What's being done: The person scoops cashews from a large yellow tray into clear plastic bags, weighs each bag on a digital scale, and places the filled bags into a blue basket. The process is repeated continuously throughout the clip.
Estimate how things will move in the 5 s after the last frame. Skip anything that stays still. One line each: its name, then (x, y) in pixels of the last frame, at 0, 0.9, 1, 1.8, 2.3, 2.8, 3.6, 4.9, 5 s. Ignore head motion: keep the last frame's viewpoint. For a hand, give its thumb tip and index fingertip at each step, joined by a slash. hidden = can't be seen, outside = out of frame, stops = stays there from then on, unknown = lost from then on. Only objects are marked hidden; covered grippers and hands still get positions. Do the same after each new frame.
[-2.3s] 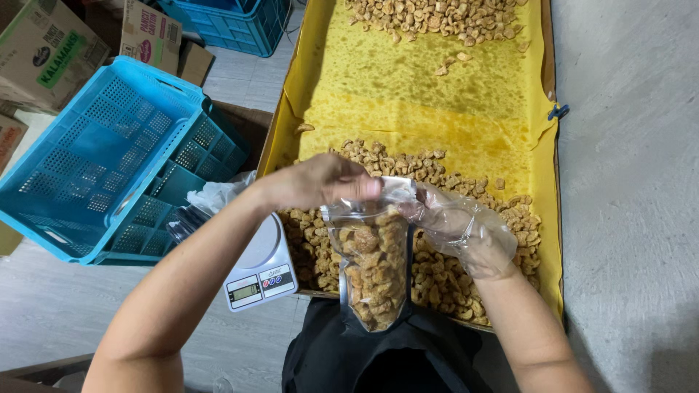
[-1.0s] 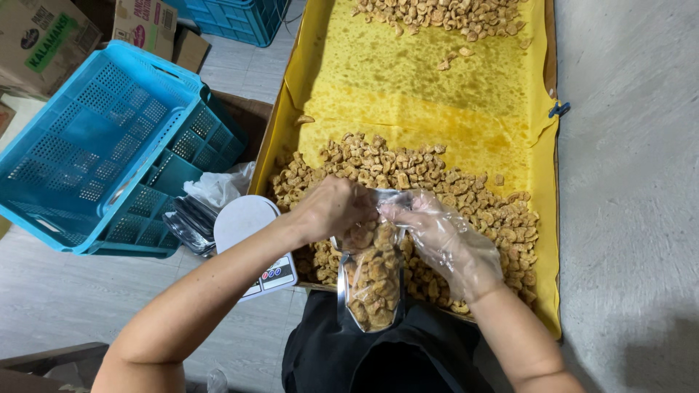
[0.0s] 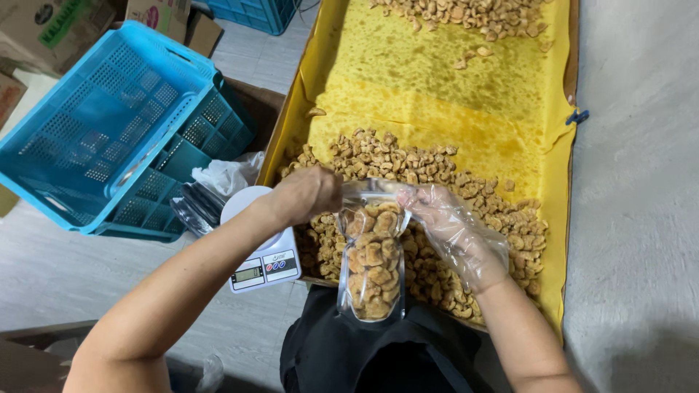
clear plastic pouch of cashews: (372, 253) (152, 136) (110, 111) (146, 207) (112, 199) (117, 186) stops
clear plastic pouch with silver back: hidden hidden hidden hidden hidden hidden (188, 213) (417, 175) (418, 174)
left hand: (345, 191)/(331, 196) (97, 126)/(111, 105) (59, 98)/(69, 73) (128, 203)/(134, 193) (92, 185)/(89, 188) (213, 239)/(206, 233) (180, 221)/(182, 217) (414, 200)/(423, 196) (419, 199)/(426, 190)
right hand: (394, 198)/(381, 191) (238, 117)/(240, 112) (219, 117)/(225, 113) (210, 142)/(218, 148) (225, 156)/(234, 161) (244, 174)/(246, 175) (297, 176)/(296, 174) (429, 198)/(424, 194) (430, 196)/(425, 195)

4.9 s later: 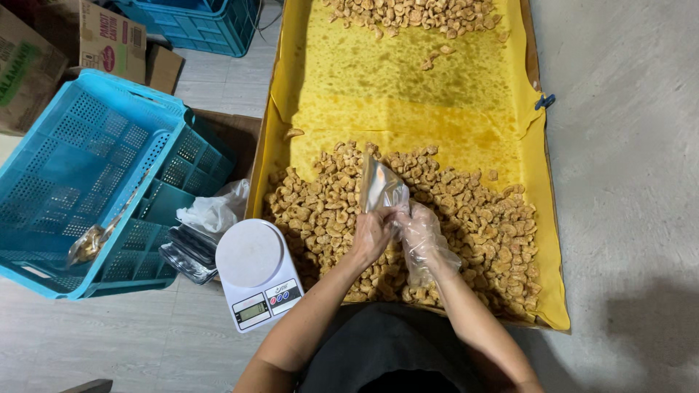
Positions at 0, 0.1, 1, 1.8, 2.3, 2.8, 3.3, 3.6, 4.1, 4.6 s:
clear plastic pouch with silver back: (383, 192) (385, 191) (382, 200) (386, 200) (382, 201) (390, 205) (400, 199) (381, 181) (350, 200) (373, 199)
left hand: (385, 217)/(393, 211) (389, 217)/(394, 206) (324, 188)/(298, 170) (337, 188)/(333, 176) (334, 189)/(330, 179) (323, 184)/(332, 197) (390, 206)/(391, 207) (347, 192)/(376, 165) (320, 214)/(344, 186) (351, 210)/(369, 181)
right hand: (398, 214)/(393, 210) (400, 211)/(395, 210) (422, 188)/(401, 186) (421, 217)/(416, 209) (419, 221)/(414, 214) (430, 210)/(422, 204) (406, 207)/(395, 191) (429, 218)/(441, 173) (406, 272)/(406, 230) (437, 253)/(422, 230)

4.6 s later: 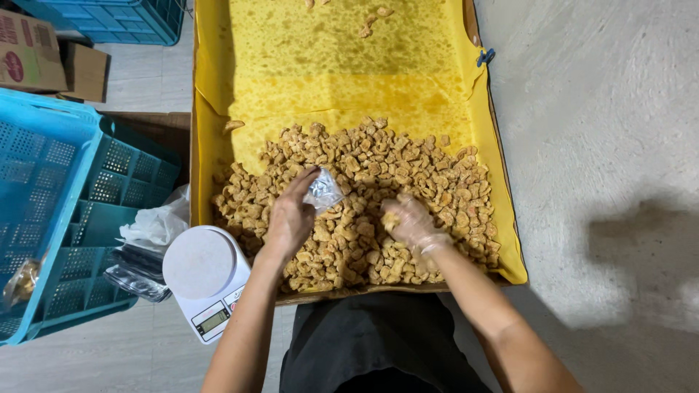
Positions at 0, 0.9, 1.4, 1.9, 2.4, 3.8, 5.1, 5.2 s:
clear plastic pouch with silver back: (323, 191) (370, 191) (359, 194) (331, 209) (326, 198) (332, 195) (318, 197) (321, 196)
left hand: (302, 207)/(317, 173) (371, 208)/(356, 170) (367, 204)/(357, 175) (320, 230)/(319, 193) (317, 223)/(311, 179) (319, 211)/(320, 173) (309, 218)/(300, 176) (315, 216)/(307, 174)
right hand: (404, 232)/(387, 211) (379, 169)/(385, 135) (412, 159)/(391, 132) (383, 190)/(395, 155) (385, 204)/(380, 182) (391, 146)/(383, 133) (362, 192)/(358, 175) (365, 172)/(359, 150)

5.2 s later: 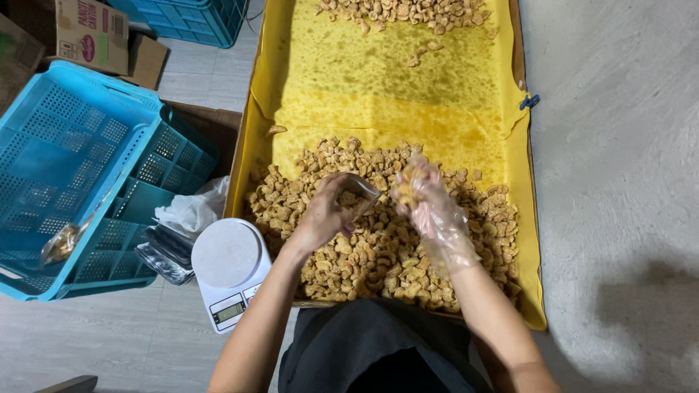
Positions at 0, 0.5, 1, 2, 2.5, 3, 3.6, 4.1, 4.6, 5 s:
clear plastic pouch with silver back: (357, 198) (360, 194) (344, 209) (350, 201) (358, 206) (356, 213) (348, 218) (223, 243) (183, 269) (173, 273)
left hand: (349, 216)/(347, 176) (359, 209)/(355, 174) (334, 216)/(343, 183) (343, 216)/(345, 180) (345, 205)/(352, 178) (340, 217)/(350, 191) (327, 220)/(332, 192) (193, 256)/(198, 220) (141, 274)/(139, 249) (156, 296)/(89, 248)
right hand: (406, 181)/(402, 160) (377, 152)/(375, 141) (382, 255)/(384, 230) (391, 172)/(388, 151) (377, 165)/(375, 146) (363, 192)/(348, 203) (340, 210)/(336, 185) (376, 212)/(368, 183) (354, 229)/(347, 206) (358, 226)/(353, 205)

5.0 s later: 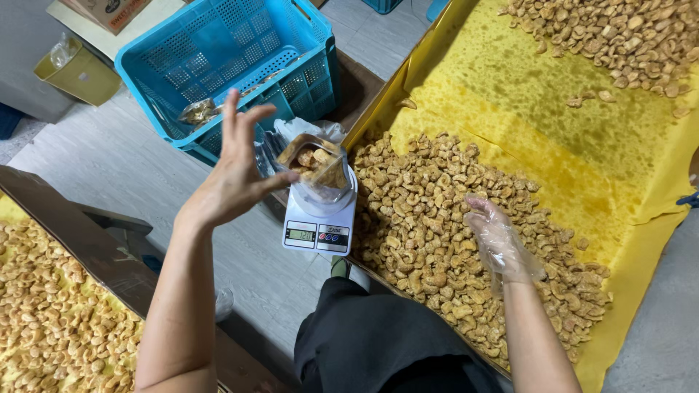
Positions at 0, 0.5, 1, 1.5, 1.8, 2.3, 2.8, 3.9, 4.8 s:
clear plastic pouch with silver back: (318, 169) (345, 151) (489, 133) (495, 156) (520, 159) (508, 174) (507, 175) (464, 251) (447, 251)
left hand: (299, 181)/(272, 116) (332, 137)/(331, 132) (491, 94)/(479, 99) (510, 136)/(515, 128) (509, 113)/(498, 111) (544, 170)/(546, 155) (529, 149)/(518, 143) (487, 193)/(480, 193) (429, 193)/(423, 184)
right hand: (465, 216)/(466, 195) (468, 220)/(468, 201) (495, 193)/(472, 183) (493, 205)/(486, 196) (510, 205)/(496, 192) (505, 215)/(500, 205) (504, 224)/(480, 203) (513, 207)/(507, 197) (491, 200)/(485, 199)

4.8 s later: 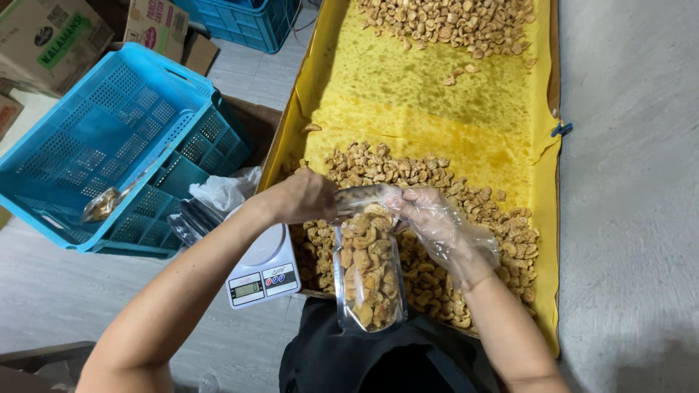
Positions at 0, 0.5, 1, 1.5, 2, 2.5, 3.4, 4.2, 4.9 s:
clear plastic pouch with silver back: (369, 262) (346, 268) (316, 282) (283, 286) (86, 147) (144, 187) (128, 181) stops
clear plastic pouch with silver back: hidden hidden hidden hidden hidden hidden hidden (186, 238) (397, 177)
left hand: (334, 215)/(328, 208) (339, 204)/(336, 204) (303, 228)/(297, 226) (236, 243)/(248, 227) (35, 151)/(40, 128) (125, 182)/(130, 175) (203, 249)/(186, 241) (186, 234)/(189, 235) (400, 200)/(395, 206)
right hand: (385, 204)/(383, 204) (355, 206)/(355, 211) (313, 217)/(308, 217) (267, 225)/(264, 229) (197, 151)/(194, 146) (196, 178)/(211, 179) (221, 186)/(225, 185) (337, 199)/(329, 193) (411, 196)/(405, 196)

